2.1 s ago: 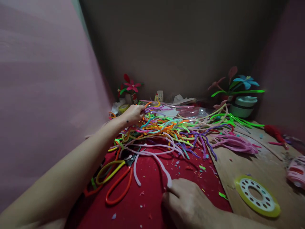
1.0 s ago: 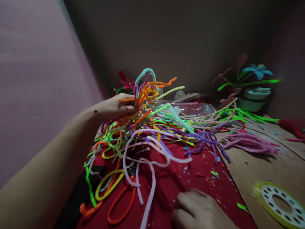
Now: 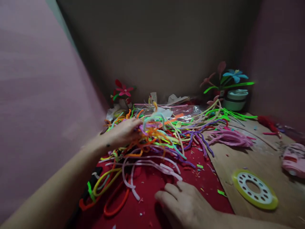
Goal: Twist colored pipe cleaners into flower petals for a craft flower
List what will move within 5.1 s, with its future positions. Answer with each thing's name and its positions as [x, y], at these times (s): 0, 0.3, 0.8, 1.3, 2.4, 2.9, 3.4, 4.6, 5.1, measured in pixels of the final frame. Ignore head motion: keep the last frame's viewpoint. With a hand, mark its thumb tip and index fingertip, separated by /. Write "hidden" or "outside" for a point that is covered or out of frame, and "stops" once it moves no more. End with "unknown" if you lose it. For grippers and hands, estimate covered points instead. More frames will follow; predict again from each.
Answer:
tangle of multicolored pipe cleaners: [139, 131] [144, 137] [143, 140] [142, 142] [132, 141] [131, 140] [139, 139] [138, 141] [137, 141]
pink pipe cleaner: hidden hidden hidden hidden hidden hidden [162, 122] [221, 138] [202, 227]
right hand: [166, 202]/[159, 202] [165, 202]/[160, 204] [166, 204]/[164, 212] [168, 205]/[166, 214] [151, 144]/[146, 145] [156, 139]/[155, 142] [190, 122]/[191, 122] [253, 128]/[254, 127] [211, 142]/[211, 140]

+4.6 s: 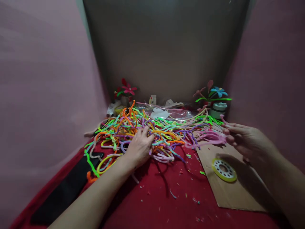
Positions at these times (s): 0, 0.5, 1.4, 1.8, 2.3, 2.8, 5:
pink pipe cleaner: [205, 130] [185, 186] stops
left hand: [152, 144]/[154, 137] [133, 135]/[141, 133] [140, 143]/[140, 145] [139, 146]/[138, 150] [134, 152]/[136, 157] [135, 160]/[139, 164] [142, 148]/[145, 147]
right hand: [225, 127]/[226, 126] [198, 136]/[198, 135] [152, 144]/[149, 146] [157, 144]/[155, 145] [158, 131]/[153, 131] [150, 133]/[148, 134] unknown

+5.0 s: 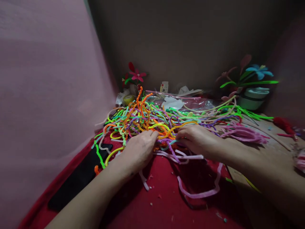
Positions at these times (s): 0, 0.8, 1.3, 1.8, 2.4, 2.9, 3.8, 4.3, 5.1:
tangle of multicolored pipe cleaners: [150, 126] [153, 126] [155, 123] [152, 123] [153, 124] [148, 126] [153, 125] [149, 121] [149, 114]
left hand: [152, 142]/[156, 141] [151, 131]/[156, 129] [159, 139]/[164, 138] [153, 138]/[164, 123] [157, 140]/[162, 135] [157, 141]/[162, 135] [157, 142]/[161, 135] [144, 128]/[151, 123] [127, 118]/[133, 112]

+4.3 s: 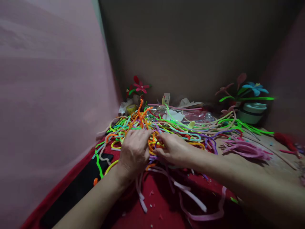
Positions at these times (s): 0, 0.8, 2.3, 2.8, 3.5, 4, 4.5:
tangle of multicolored pipe cleaners: [152, 132] [152, 126] [152, 127] [149, 128] [152, 126] [155, 125] [155, 125]
long pale pink pipe cleaner: hidden [152, 153] [161, 155] [160, 152] [154, 139] [159, 150] [158, 160]
left hand: [147, 140]/[155, 135] [131, 130]/[137, 123] [150, 151]/[147, 151] [148, 155]/[149, 155] [148, 139]/[149, 141] [154, 152]/[154, 155] [155, 162]/[154, 165]
right hand: [157, 150]/[158, 144] [170, 135]/[163, 136] [171, 136]/[164, 137] [167, 138]/[163, 139] [172, 132]/[169, 132] [172, 130]/[171, 128] [174, 130]/[171, 126]

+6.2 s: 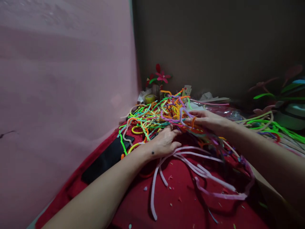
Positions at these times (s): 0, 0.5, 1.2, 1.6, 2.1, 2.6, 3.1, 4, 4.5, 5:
tangle of multicolored pipe cleaners: [172, 116] [173, 113] [173, 112] [172, 110] [168, 113] [165, 117] [163, 116] [181, 119] stops
pink pipe cleaner: [234, 197] [234, 197] [234, 197] [234, 197] [234, 197] [234, 197] [234, 197] [235, 188] [236, 176] [254, 182]
left hand: [181, 144]/[184, 135] [164, 127]/[164, 129] [146, 126]/[145, 127] [145, 118]/[147, 113] [163, 127]/[163, 128] [171, 135]/[173, 122] [169, 132]/[170, 122] [179, 128]/[184, 124] [190, 142]/[210, 137] [212, 162]/[238, 165]
right hand: [187, 123]/[183, 120] [187, 126]/[184, 123] [187, 126]/[185, 123] [186, 127]/[185, 123] [182, 133]/[180, 127] [182, 137]/[174, 129] [174, 139]/[172, 120] [231, 183]/[226, 180] [232, 164]/[222, 163] [255, 180]/[245, 180]

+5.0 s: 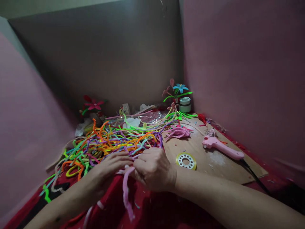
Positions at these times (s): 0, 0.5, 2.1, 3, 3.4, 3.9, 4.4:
pink pipe cleaner: [128, 175] [128, 146] [117, 159] [113, 157] [110, 160] [108, 161] [116, 154]
left hand: [122, 171]/[136, 163] [118, 139]/[127, 141] [79, 143]/[85, 140] [72, 144]/[76, 140] [60, 149]/[56, 146] [51, 149]/[48, 148] [102, 144]/[106, 147]
right hand: [127, 173]/[137, 173] [132, 158]/[134, 158] [148, 158]/[148, 163] [138, 151]/[142, 158] [145, 164]/[146, 171] [145, 166]/[144, 172] [144, 146]/[145, 150]

